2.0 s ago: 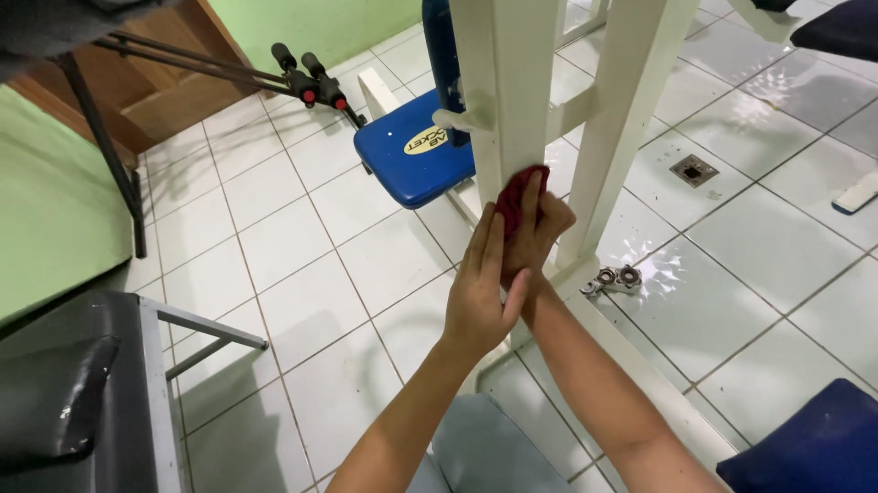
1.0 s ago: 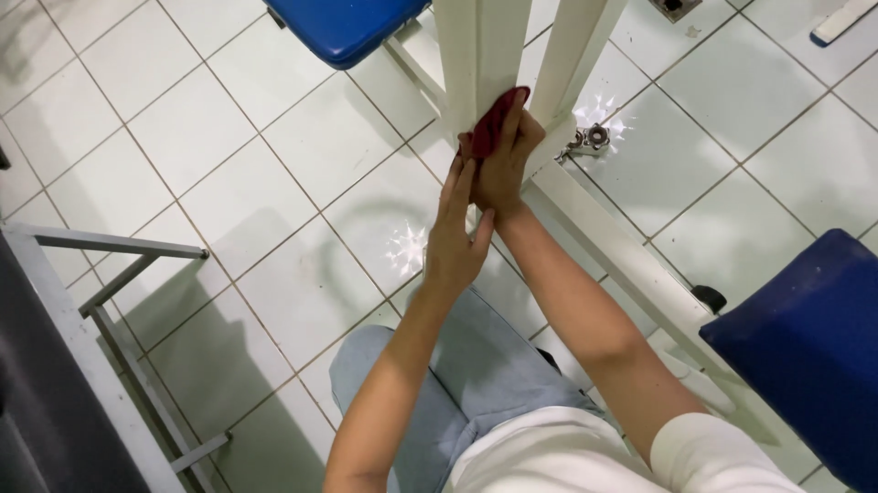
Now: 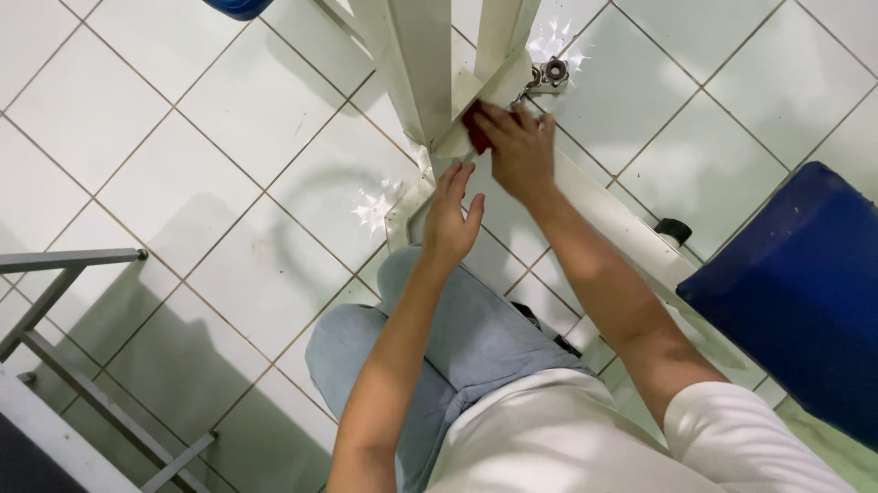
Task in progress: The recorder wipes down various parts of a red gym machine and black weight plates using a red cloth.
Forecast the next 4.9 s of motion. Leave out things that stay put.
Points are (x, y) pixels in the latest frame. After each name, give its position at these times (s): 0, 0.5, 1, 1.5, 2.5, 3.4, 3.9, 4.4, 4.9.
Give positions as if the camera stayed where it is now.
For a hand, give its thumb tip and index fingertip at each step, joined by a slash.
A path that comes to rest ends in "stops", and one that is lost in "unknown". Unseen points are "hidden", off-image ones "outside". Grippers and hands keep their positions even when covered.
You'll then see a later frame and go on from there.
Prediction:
red cloth: (477, 125) (492, 126) (562, 150) (657, 240) (528, 140) hidden hidden hidden hidden
left hand: (481, 194)/(472, 162) (497, 194)/(489, 162) (530, 203)/(526, 174) (589, 244)/(595, 211) (528, 197)/(516, 148) unknown
right hand: (492, 140)/(474, 115) (503, 142)/(501, 109) (534, 164)/(570, 133) (623, 244)/(664, 224) (527, 147)/(542, 106) unknown

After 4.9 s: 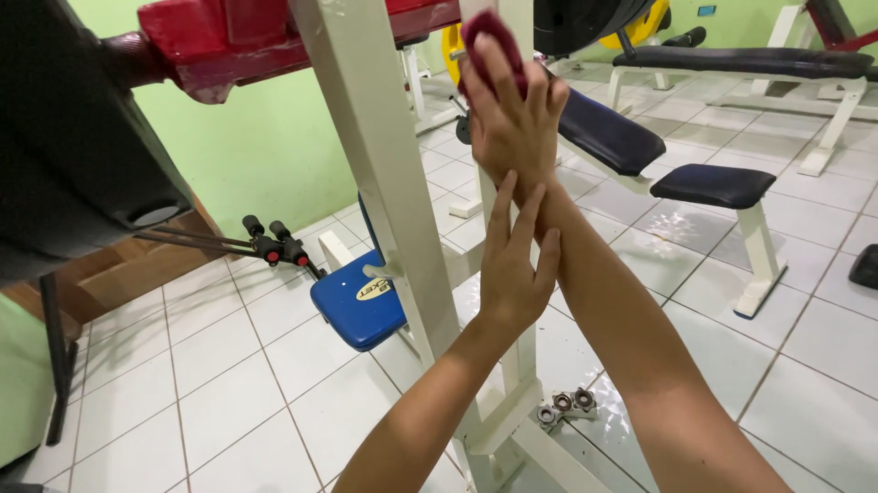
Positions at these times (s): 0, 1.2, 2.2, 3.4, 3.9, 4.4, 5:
red cloth: (490, 52) (527, 266) (456, 395) (427, 478) outside outside outside
left hand: (555, 237)/(543, 191) (551, 344)/(524, 296) (404, 457)/(400, 435) (387, 480)/(386, 449) outside unknown
right hand: (471, 92)/(464, 57) (488, 275)/(538, 247) (440, 392)/(442, 378) (420, 475)/(439, 433) outside/(60, 201) outside outside

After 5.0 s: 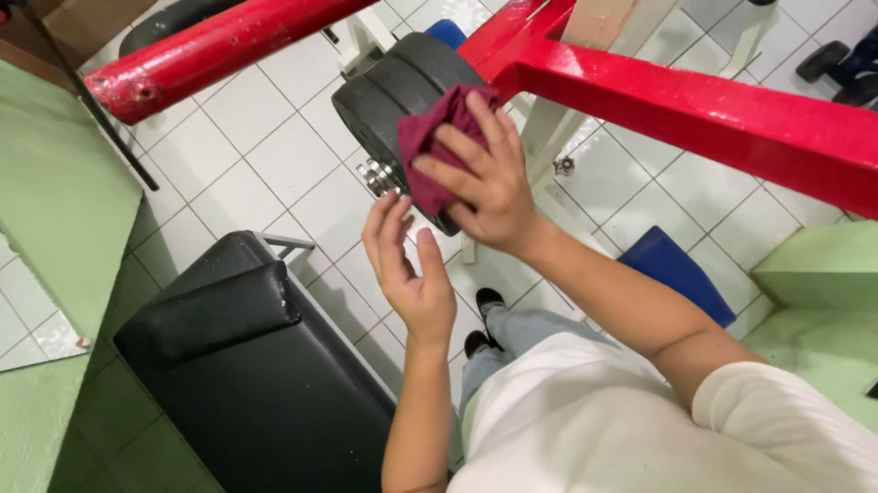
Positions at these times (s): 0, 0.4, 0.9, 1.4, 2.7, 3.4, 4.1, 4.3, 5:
red cloth: (443, 144) (435, 118) (431, 93) (456, 126) (452, 137) (437, 105) (445, 100) (425, 77) (441, 108)
stack of black weight plates: (405, 116) (405, 116) (438, 135) (430, 127) (431, 119) (428, 130) (424, 123) (421, 130) (428, 125)
left hand: (427, 230)/(411, 199) (407, 167)/(384, 125) (367, 114)/(372, 78) (411, 147)/(418, 104) (410, 167)/(388, 96) (353, 113)/(341, 73) (363, 120)/(350, 72) (365, 125)/(350, 76) (376, 141)/(345, 77)
right hand: (452, 195)/(426, 160) (419, 165)/(397, 124) (393, 138)/(386, 86) (422, 178)/(429, 119) (416, 189)/(423, 135) (414, 145)/(408, 100) (423, 149)/(423, 100) (413, 122)/(397, 83) (428, 155)/(419, 120)

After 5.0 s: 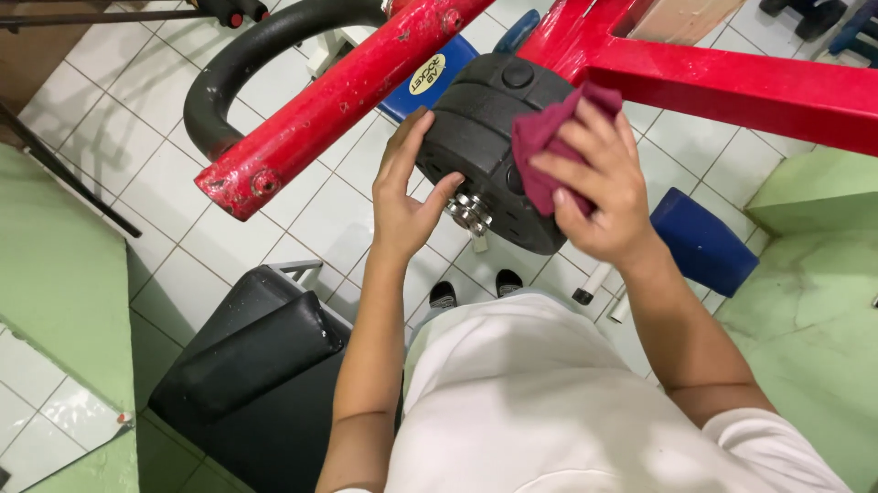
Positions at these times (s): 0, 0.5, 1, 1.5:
red cloth: (558, 142) (576, 179) (473, 216) (513, 227)
left hand: (465, 178)/(430, 118) (497, 199)/(488, 150) (412, 214)/(418, 190) (417, 250)/(420, 224)
right hand: (548, 193)/(532, 157) (538, 227)/(547, 186) (437, 241)/(426, 227) (504, 251)/(499, 250)

